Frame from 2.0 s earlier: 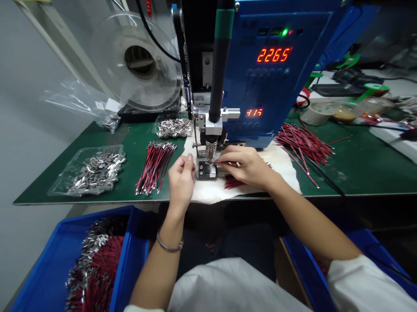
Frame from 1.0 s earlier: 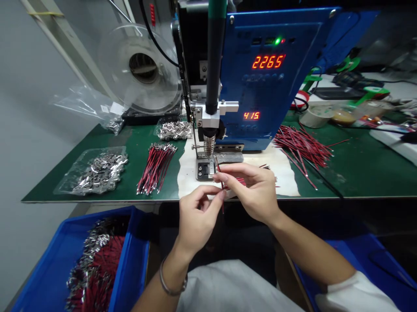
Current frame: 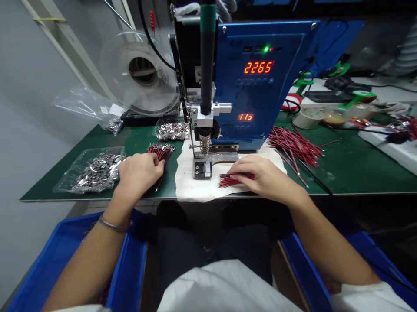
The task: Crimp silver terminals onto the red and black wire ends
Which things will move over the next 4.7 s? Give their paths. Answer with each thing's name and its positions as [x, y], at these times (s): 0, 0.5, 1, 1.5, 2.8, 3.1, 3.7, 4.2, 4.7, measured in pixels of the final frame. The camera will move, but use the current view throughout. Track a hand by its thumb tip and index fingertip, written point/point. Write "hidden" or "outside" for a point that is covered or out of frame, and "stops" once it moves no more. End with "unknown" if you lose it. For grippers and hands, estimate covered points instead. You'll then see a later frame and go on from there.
red and black wire: hidden [230, 172] [228, 163] [227, 164] [222, 159] stops
silver terminal: hidden hidden hidden [187, 155] [205, 161] stops
left hand: [167, 161]/[157, 169] [102, 174]/[93, 173] [102, 171]/[98, 170] [185, 153]/[182, 156] [203, 161]/[202, 159] stops
right hand: [233, 176]/[227, 178] [233, 173]/[230, 175] [232, 172]/[229, 175] [230, 170]/[229, 172] [215, 163]/[211, 165] [214, 162]/[210, 164] [212, 161]/[212, 162] [212, 160]/[214, 165] [214, 161]/[214, 166]

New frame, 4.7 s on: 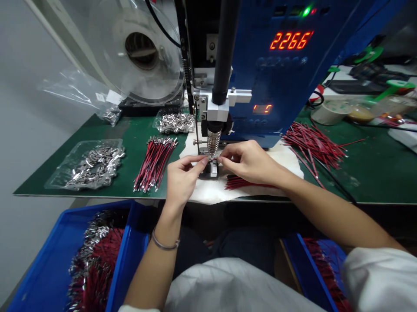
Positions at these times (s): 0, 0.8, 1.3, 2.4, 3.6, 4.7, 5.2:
right hand: [221, 160]/[221, 165] [222, 161]/[220, 164] [221, 161]/[218, 164] [223, 162]/[217, 162] [222, 163]/[217, 166] [224, 164]/[218, 166] [226, 169]/[223, 172]

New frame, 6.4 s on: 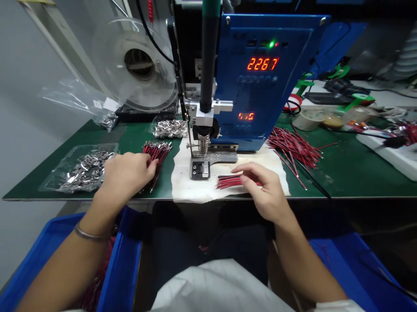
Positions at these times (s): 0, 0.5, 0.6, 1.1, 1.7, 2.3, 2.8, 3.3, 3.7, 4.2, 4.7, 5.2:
red and black wire: hidden hidden [234, 175] [230, 164] [223, 160] stops
silver terminal: hidden hidden hidden [95, 151] [192, 151] [201, 159] stops
left hand: [161, 161]/[148, 170] [105, 165]/[92, 170] [108, 167]/[94, 171] [103, 157]/[97, 158] [192, 153]/[191, 146] [199, 159]/[199, 157] stops
right hand: [241, 178]/[233, 175] [230, 178]/[227, 181] [231, 178]/[227, 181] [229, 166]/[226, 168] [215, 162]/[210, 164] stops

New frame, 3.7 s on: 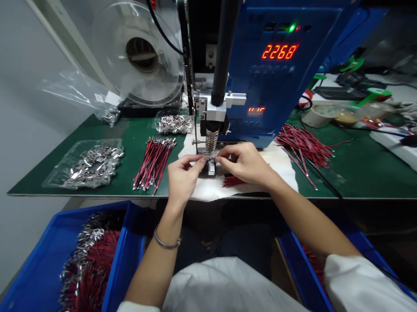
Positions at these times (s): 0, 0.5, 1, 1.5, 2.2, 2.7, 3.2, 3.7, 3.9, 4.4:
left hand: [207, 158]/[205, 157] [206, 158]/[205, 157] [206, 158]/[205, 157] [206, 159]/[205, 157] [206, 158]/[205, 158] [206, 159]/[205, 159] [207, 158]/[206, 159] [207, 158]/[206, 158] [207, 158]/[205, 158] [194, 150]/[199, 164]

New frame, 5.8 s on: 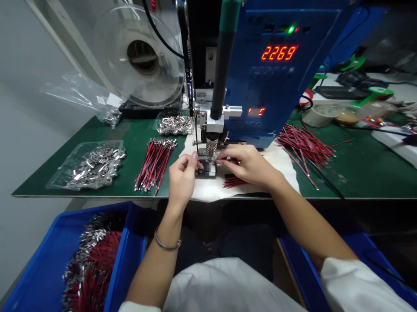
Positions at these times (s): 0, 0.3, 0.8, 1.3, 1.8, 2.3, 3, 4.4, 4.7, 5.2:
red and black wire: [230, 160] [234, 164] [200, 201] [161, 172] [160, 175] [160, 175] [160, 175] hidden hidden hidden
red and black wire: hidden hidden hidden hidden [240, 174] [237, 163] [232, 160] stops
silver terminal: [211, 160] [213, 161] [190, 172] hidden hidden hidden hidden hidden hidden hidden
left hand: [197, 152]/[200, 167] [184, 165]/[192, 173] [199, 202]/[201, 203] [161, 161]/[157, 163] [120, 152]/[110, 153] [99, 170]/[94, 169] [93, 175]/[92, 172] [204, 153]/[202, 153] [207, 155]/[206, 154] [208, 157]/[207, 156]
right hand: [219, 162]/[216, 164] [226, 167]/[219, 168] [211, 192]/[204, 186] [239, 178]/[233, 176] [237, 177]/[234, 179] [239, 167]/[235, 170] [225, 161]/[222, 163] [220, 160]/[218, 162] stops

